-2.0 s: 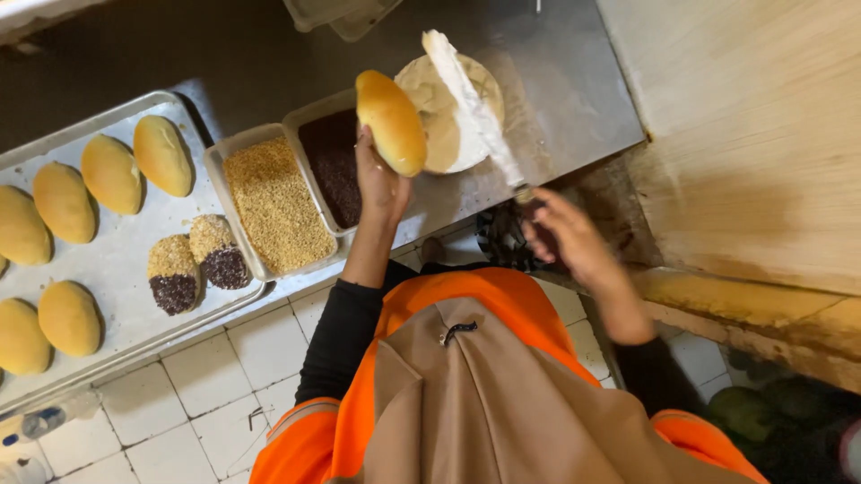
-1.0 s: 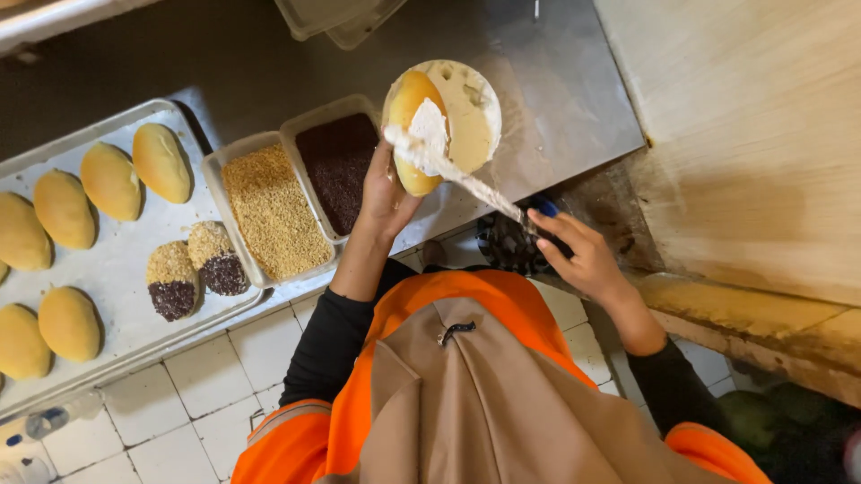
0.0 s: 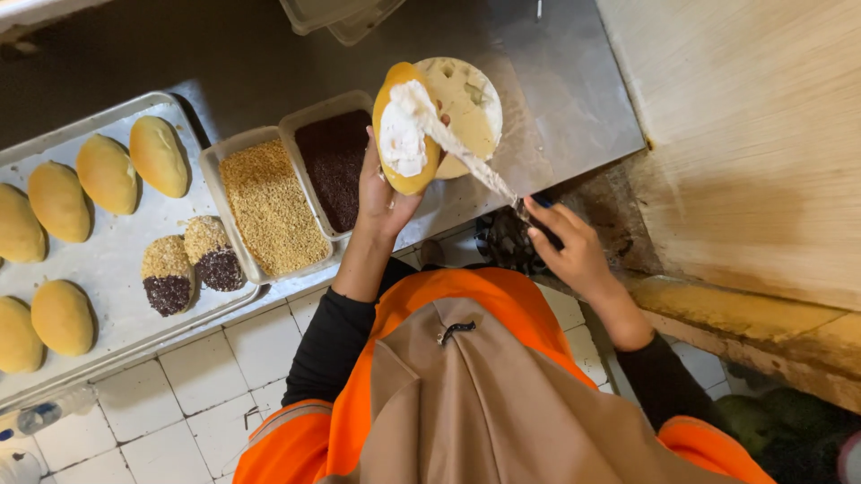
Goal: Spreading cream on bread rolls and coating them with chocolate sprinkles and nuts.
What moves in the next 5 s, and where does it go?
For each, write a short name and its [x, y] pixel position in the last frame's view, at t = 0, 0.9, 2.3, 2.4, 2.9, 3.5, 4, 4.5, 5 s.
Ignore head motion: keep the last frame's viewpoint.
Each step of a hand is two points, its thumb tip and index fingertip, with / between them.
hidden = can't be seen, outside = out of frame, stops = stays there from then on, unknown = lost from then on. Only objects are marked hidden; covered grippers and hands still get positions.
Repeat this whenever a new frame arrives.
oval bread roll: [406, 129] [395, 136] [401, 154] [405, 151] [399, 143] [401, 140] [385, 130] stops
wooden-handled icing spatula: [491, 180] [494, 210] [502, 192] [511, 183] [512, 166] [514, 162] [506, 211] [503, 206] [481, 211]
left hand: [367, 127]/[412, 110] [356, 129]/[402, 111] [358, 145]/[411, 136] [363, 143]/[414, 138] [361, 151]/[389, 132] [372, 149]/[388, 128] [352, 137]/[383, 119] [351, 129]/[389, 115] [350, 139]/[382, 113]
right hand: [530, 232]/[526, 202] [539, 255]/[531, 230] [549, 243]/[543, 216] [553, 232]/[546, 204] [566, 217]/[557, 191] [573, 210]/[562, 185] [580, 229]/[566, 216] [573, 227]/[558, 214] [536, 242]/[528, 225]

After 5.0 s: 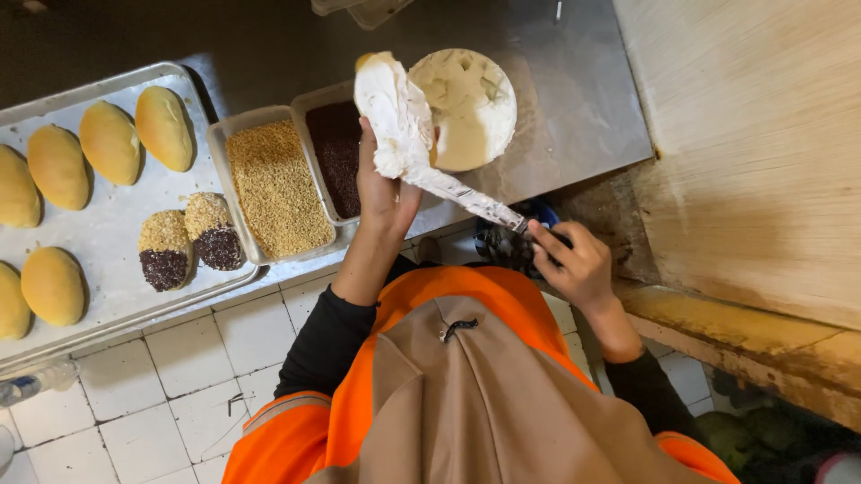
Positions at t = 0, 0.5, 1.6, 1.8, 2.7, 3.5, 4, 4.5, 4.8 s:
oval bread roll: [393, 116] [365, 107] [377, 111] [365, 110] [409, 139] [418, 152] [412, 148] [401, 127] [363, 123]
wooden-handled icing spatula: [484, 207] [470, 174] [463, 188] [459, 199] [501, 162] [518, 179] [513, 177] [500, 171] [483, 210]
left hand: [359, 125]/[393, 102] [335, 114]/[360, 93] [351, 113]/[376, 87] [336, 119]/[360, 94] [375, 141]/[392, 120] [386, 154]/[401, 134] [379, 136]/[418, 120] [369, 133]/[397, 113] [329, 123]/[361, 106]
right hand: [537, 242]/[531, 224] [503, 243]/[503, 214] [499, 246]/[498, 219] [501, 256]/[499, 231] [554, 211]/[544, 184] [580, 223]/[569, 199] [554, 229]/[549, 202] [548, 224]/[544, 200] [540, 238]/[532, 222]

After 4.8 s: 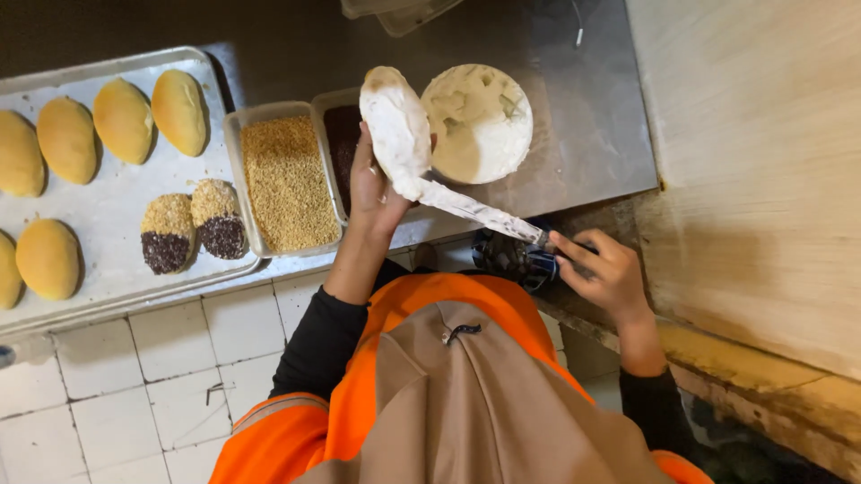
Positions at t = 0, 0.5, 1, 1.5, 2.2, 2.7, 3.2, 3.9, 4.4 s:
oval bread roll: [396, 128] [330, 147] [279, 168] [310, 172] [351, 165] [336, 165] [337, 165] [332, 159] [330, 167]
wooden-handled icing spatula: [500, 222] [518, 166] [512, 153] stops
left hand: [363, 125]/[395, 111] [298, 143]/[325, 124] [250, 162]/[269, 147] [284, 173]/[300, 157] [331, 155]/[347, 145] [314, 153]/[331, 144] [314, 157]/[333, 148] [304, 148]/[328, 150] [303, 157]/[325, 156]
right hand: [559, 253]/[553, 238] [536, 190]/[530, 171] [357, 201]/[343, 139] [374, 169]/[369, 146] [340, 116]/[337, 111] [366, 197]/[375, 134] [383, 160]/[382, 141] [357, 199]/[373, 136] [382, 168]/[380, 144]

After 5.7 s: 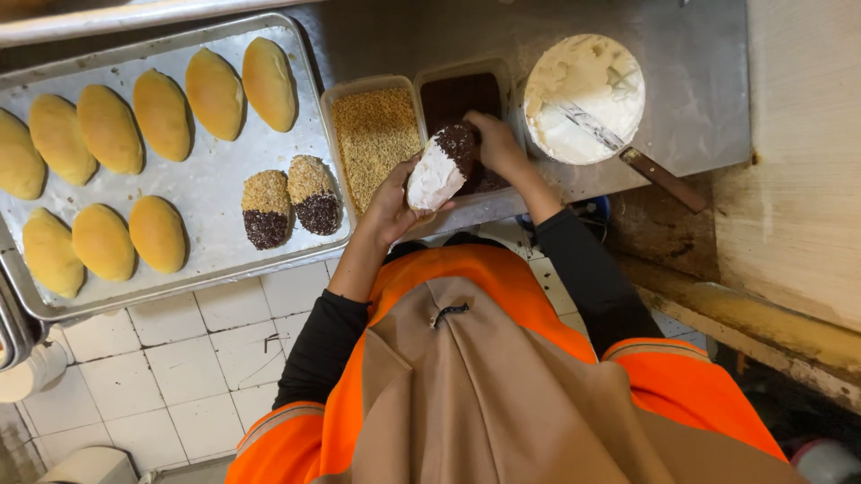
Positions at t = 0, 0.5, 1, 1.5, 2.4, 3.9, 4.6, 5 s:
oval bread roll: [441, 167] [449, 167] [459, 152] [465, 157] [438, 158] [315, 157] [312, 162] [308, 162]
left hand: [414, 162]/[431, 153] [426, 161]/[448, 158] [432, 149]/[453, 148] [437, 154]/[460, 153] [408, 152]/[409, 137] [279, 164]/[281, 139] [279, 169]/[279, 144] [273, 174]/[271, 147]
right hand: [476, 144]/[459, 122] [489, 108]/[483, 92] [507, 114]/[470, 102] [523, 100]/[495, 88] [484, 140]/[486, 127] [372, 170]/[371, 146] [354, 185]/[373, 140] [368, 191]/[371, 154]

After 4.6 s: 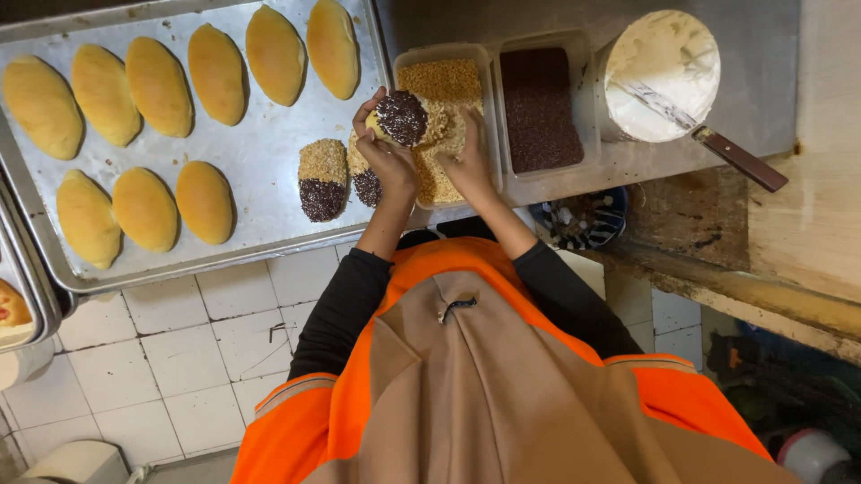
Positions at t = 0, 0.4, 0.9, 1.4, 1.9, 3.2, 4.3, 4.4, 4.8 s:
oval bread roll: [405, 120] [400, 120] [405, 122] [406, 124] [407, 129] [405, 122] [376, 129] [356, 138] [234, 192]
left hand: [372, 126]/[374, 99] [363, 131]/[366, 102] [370, 129]/[377, 100] [363, 129]/[372, 103] [369, 129]/[380, 104] [361, 124]/[377, 93] [323, 140]/[340, 110] [307, 152]/[323, 122] [199, 239]/[196, 210]
right hand: [435, 149]/[460, 103] [437, 160]/[445, 121] [455, 112]/[441, 90] [431, 190]/[452, 122] [467, 113]/[483, 92] [457, 144]/[453, 113] [479, 120]/[468, 105] [476, 125]/[467, 111] [446, 139]/[439, 131]

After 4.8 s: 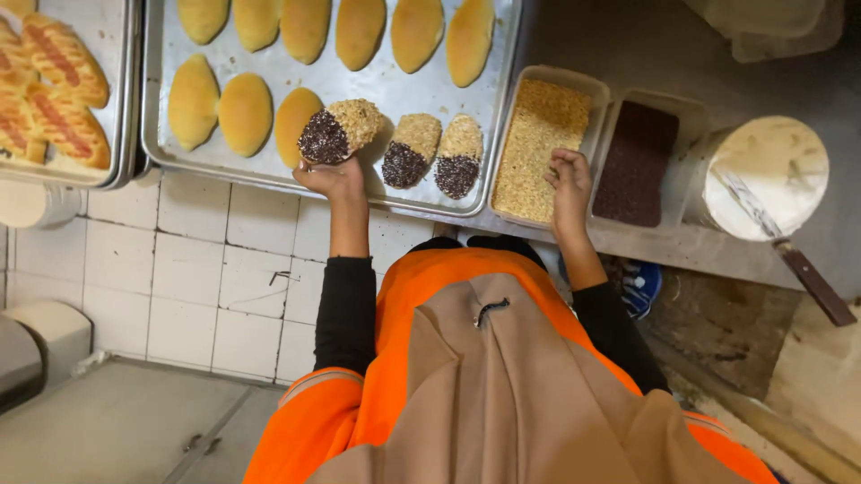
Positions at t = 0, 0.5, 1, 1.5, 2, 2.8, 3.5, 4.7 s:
oval bread roll: [339, 132] [340, 137] [359, 138] stops
wooden-handled icing spatula: [783, 245] [783, 245] [783, 245] [783, 245] [783, 245] [739, 250] [774, 296] [779, 281]
oval bread roll: [296, 125] [296, 125] [296, 125] [300, 117] [277, 108] [504, 130] [595, 162] [691, 178]
left hand: [295, 159]/[303, 133] [294, 159]/[299, 144] [297, 157]/[271, 147] [317, 109]/[285, 92] [307, 111]/[274, 63] [563, 130]/[581, 123] [695, 200]/[719, 181] [827, 205]/[855, 216]
right hand: [557, 163]/[555, 154] [542, 161]/[538, 152] [520, 145]/[521, 150] [537, 142]/[535, 118] [579, 170]/[573, 145] [779, 283]/[785, 258] outside/[829, 323] [835, 367]/[854, 341]

